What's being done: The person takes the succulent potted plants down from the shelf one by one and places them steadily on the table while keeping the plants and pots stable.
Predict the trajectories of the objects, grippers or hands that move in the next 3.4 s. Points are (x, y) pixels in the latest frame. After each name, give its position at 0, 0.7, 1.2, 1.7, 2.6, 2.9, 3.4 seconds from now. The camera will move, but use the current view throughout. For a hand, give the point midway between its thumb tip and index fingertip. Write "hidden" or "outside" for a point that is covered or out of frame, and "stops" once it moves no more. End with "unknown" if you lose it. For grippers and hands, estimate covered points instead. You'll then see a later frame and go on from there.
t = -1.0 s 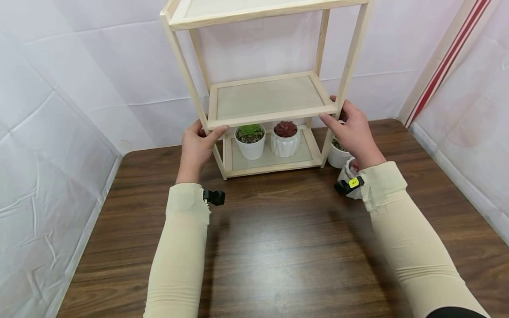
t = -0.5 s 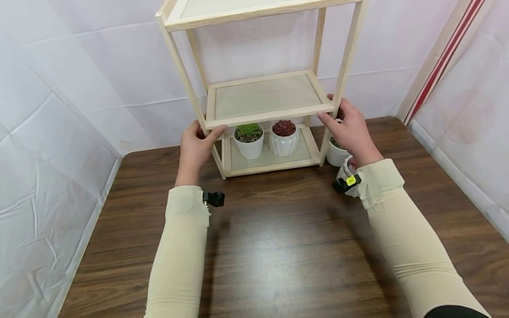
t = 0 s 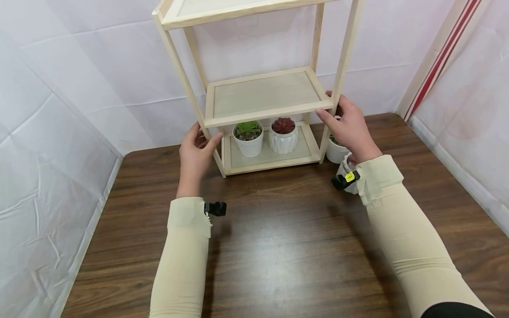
left hand: (217, 126) (214, 138) (217, 146) (227, 151) (237, 150) (238, 148) (241, 146)

